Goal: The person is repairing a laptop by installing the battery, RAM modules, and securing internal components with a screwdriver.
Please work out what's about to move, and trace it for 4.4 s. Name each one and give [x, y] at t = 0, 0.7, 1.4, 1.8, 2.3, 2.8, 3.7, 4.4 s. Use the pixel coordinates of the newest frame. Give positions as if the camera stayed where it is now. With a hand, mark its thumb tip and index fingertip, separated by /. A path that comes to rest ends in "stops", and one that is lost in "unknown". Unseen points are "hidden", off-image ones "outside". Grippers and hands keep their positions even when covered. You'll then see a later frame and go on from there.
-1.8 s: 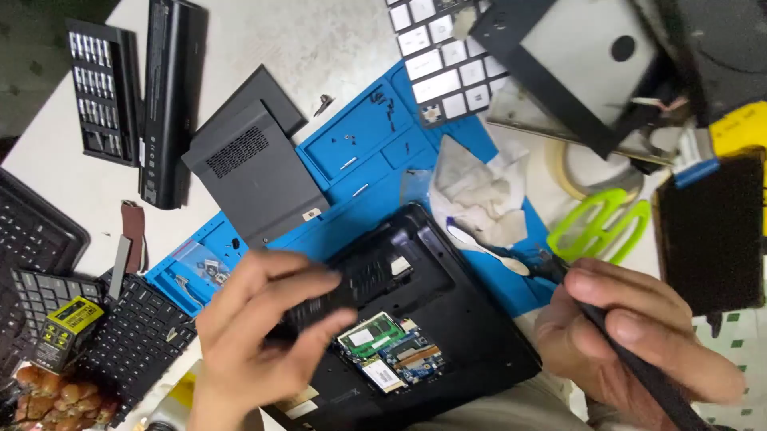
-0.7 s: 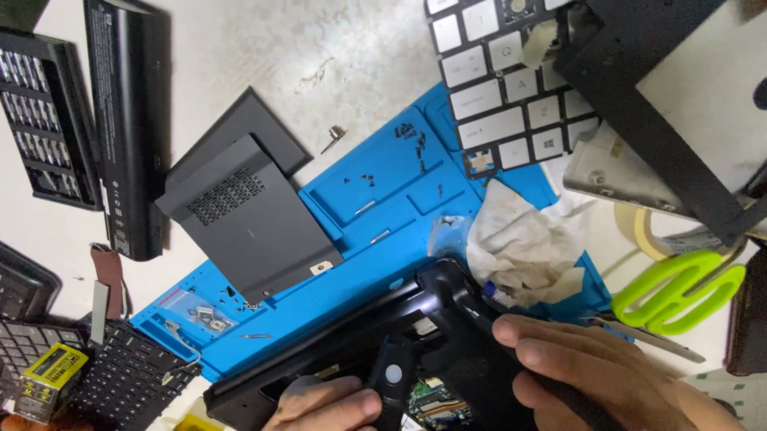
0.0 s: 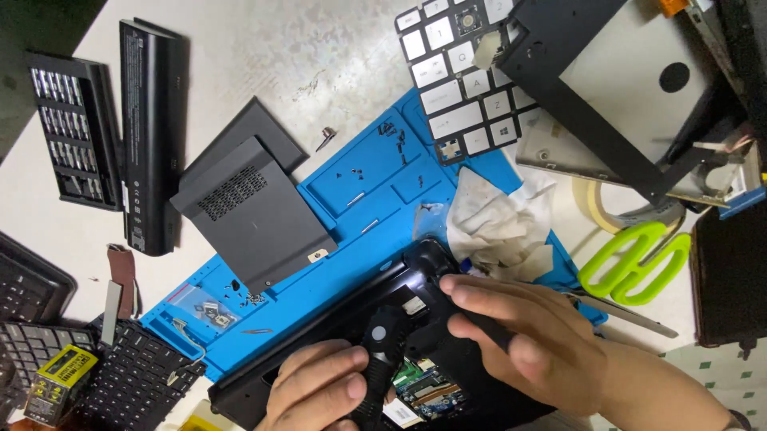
small black flashlight: [379, 357] [368, 384] outside outside outside outside [450, 393] [446, 383]
black precision screwdriver: [491, 329] [444, 345] [444, 299] hidden hidden hidden [581, 338] [539, 346]
left hand: [345, 418]/[358, 375] outside/[344, 430] outside outside outside outside outside outside/[446, 410]
right hand: [452, 330]/[522, 336] [437, 349]/[439, 369] [453, 274]/[451, 333] [459, 280]/[457, 356] [473, 288]/[465, 306] [463, 292]/[470, 320] [631, 348]/[548, 311] [566, 361]/[499, 315]

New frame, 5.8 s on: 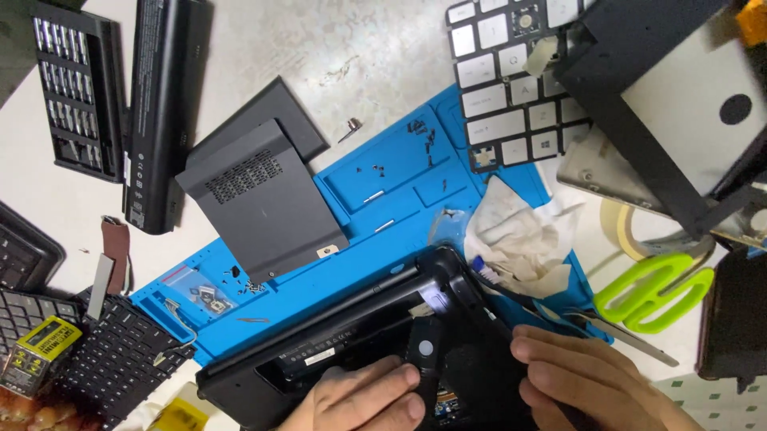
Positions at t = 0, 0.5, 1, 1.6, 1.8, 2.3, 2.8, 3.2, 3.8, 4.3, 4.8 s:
small black flashlight: [423, 365] [411, 363] [411, 368] [388, 382] [387, 373] [382, 376] [398, 365] [392, 369] [377, 430] outside outside
black precision screwdriver: [568, 411] [571, 407] [564, 414] [560, 406] [560, 398] [571, 369] [563, 368] [522, 351] [502, 343] [450, 334] [479, 311]
left hand: [414, 419]/[416, 392] [404, 417]/[407, 391] [399, 407]/[397, 393] [354, 413]/[362, 406] [347, 414]/[348, 403] [397, 408]/[355, 382] [411, 407]/[361, 401] [404, 410]/[352, 398] outside outside outside
right hand: [522, 405]/[531, 355] [525, 403]/[533, 349] [515, 405]/[527, 357] [515, 403]/[528, 353] [513, 397]/[525, 345] [628, 365]/[521, 330] [612, 383]/[513, 320] [544, 362]/[482, 317] [434, 317]/[466, 372] [449, 312]/[456, 354] [451, 288]/[475, 325]

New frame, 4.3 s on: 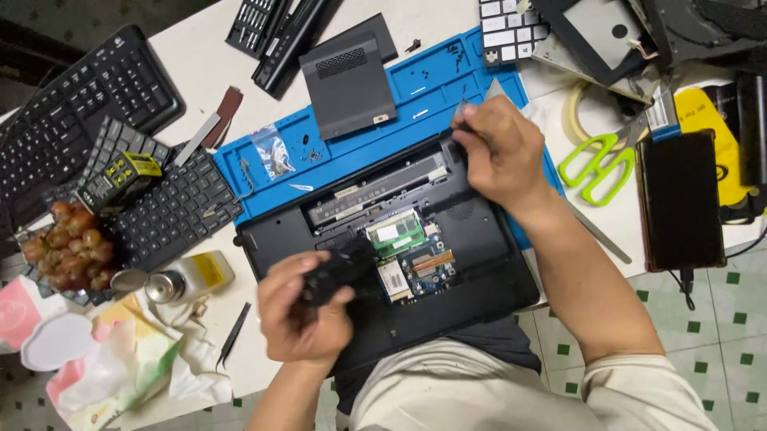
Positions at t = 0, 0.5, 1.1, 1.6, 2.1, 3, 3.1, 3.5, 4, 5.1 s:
small black flashlight: [336, 273] [249, 246] [228, 258] [228, 249] [231, 248] [240, 248] [231, 250] [209, 282] [219, 287] [200, 279]
black precision screwdriver: [464, 126] [482, 127] [477, 123] [479, 111] [489, 110] [483, 113] [477, 119] [482, 114] [259, 208] [325, 234]
left hand: [343, 294]/[293, 282] [247, 263]/[202, 253] [228, 277]/[177, 272] [228, 265]/[180, 262] [231, 265]/[181, 261] [238, 267]/[190, 260] [233, 268]/[184, 265] [227, 296]/[176, 295] [234, 306]/[174, 316] [208, 298]/[155, 308]
right hand: [463, 124]/[468, 120] [464, 124]/[480, 121] [468, 125]/[483, 113] [460, 117]/[490, 101] [465, 116]/[504, 101] [466, 116]/[493, 99] [473, 124]/[486, 110] [473, 112]/[494, 96] [275, 224]/[245, 194] [345, 242]/[320, 228]

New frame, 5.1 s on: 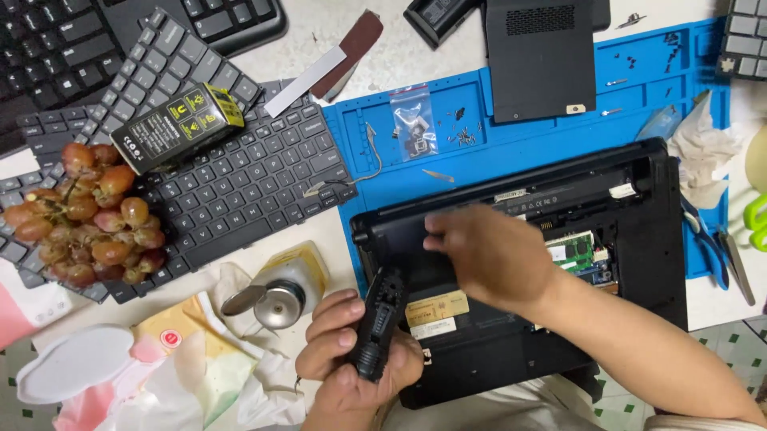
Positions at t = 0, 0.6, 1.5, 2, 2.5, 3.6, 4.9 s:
small black flashlight: [379, 323] [357, 333] outside [302, 385] [311, 317] [353, 326] [353, 326]
black precision screwdriver: [436, 237] [438, 236] [444, 232] hidden hidden [684, 360] [703, 367]
black laptop with open memory bay: [525, 266] [525, 266] [525, 266] [525, 266] [525, 266] [495, 244] [502, 251]
left hand: [392, 352]/[344, 378] [373, 362]/[321, 387] outside [303, 376]/[251, 395] [329, 315]/[299, 318] [576, 372]/[585, 323] [577, 377]/[570, 325]
right hand: [465, 252]/[427, 227] [432, 226]/[437, 237] [431, 224]/[446, 229] unknown

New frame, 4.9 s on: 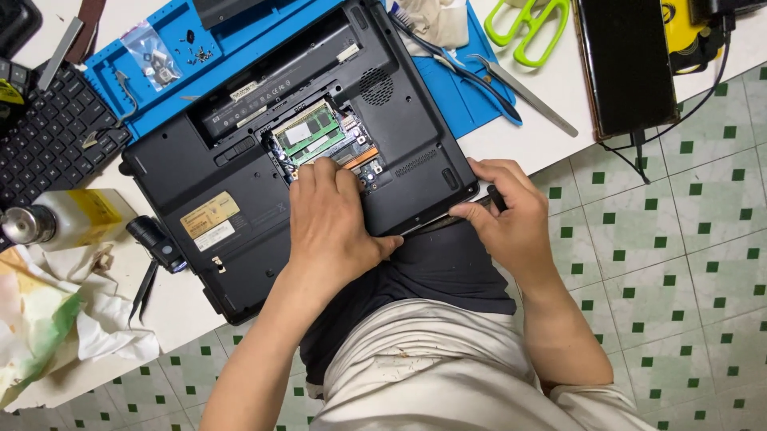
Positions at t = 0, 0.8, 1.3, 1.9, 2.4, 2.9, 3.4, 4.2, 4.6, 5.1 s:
black precision screwdriver: [496, 199] [495, 181] [489, 165] [495, 164] [502, 174] [521, 171] [582, 193] [536, 198] [532, 194] [503, 191]
left hand: [391, 250]/[354, 195] [400, 245]/[362, 188] [429, 221]/[373, 184] [430, 222]/[371, 182] [426, 226]/[371, 191] [412, 231]/[372, 177] [432, 216]/[376, 178] [424, 209]/[375, 173] stops
right hand: [446, 204]/[467, 164] [458, 181]/[471, 168] [461, 157]/[471, 177] [465, 157]/[478, 179] [477, 168]/[466, 175] [497, 174]/[477, 172] [543, 199]/[556, 179] [492, 196]/[513, 189] [493, 186]/[512, 183] [482, 190]/[499, 176]

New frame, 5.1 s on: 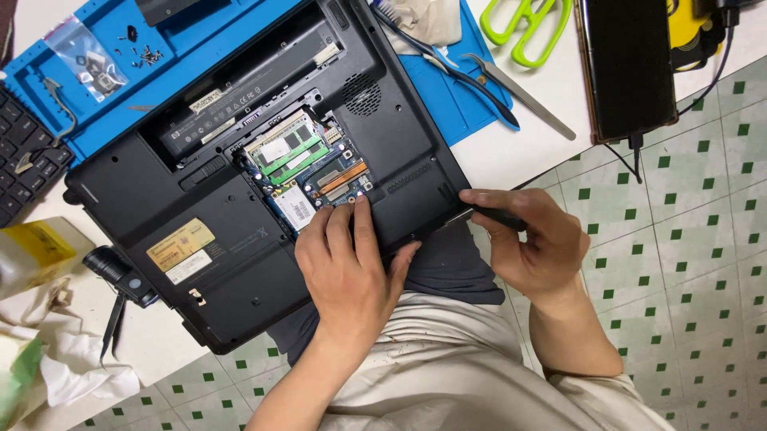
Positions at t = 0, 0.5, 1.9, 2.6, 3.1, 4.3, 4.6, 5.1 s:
black precision screwdriver: [499, 215] [550, 216] [459, 167] [539, 124] [544, 113] [539, 101] [525, 100] [519, 120]
left hand: [417, 236]/[359, 199] [419, 235]/[363, 200] [416, 230]/[363, 196] [430, 302]/[443, 296] [493, 391]/[511, 377] [312, 363]/[299, 322] [252, 326]/[241, 296] [254, 325]/[264, 307]
right hand: [476, 213]/[495, 202] [518, 208]/[616, 210] [453, 183]/[453, 165] [529, 123]/[606, 108] [533, 106]/[605, 92] [559, 102]/[551, 99] [543, 92]/[547, 95] [542, 113]/[540, 116]

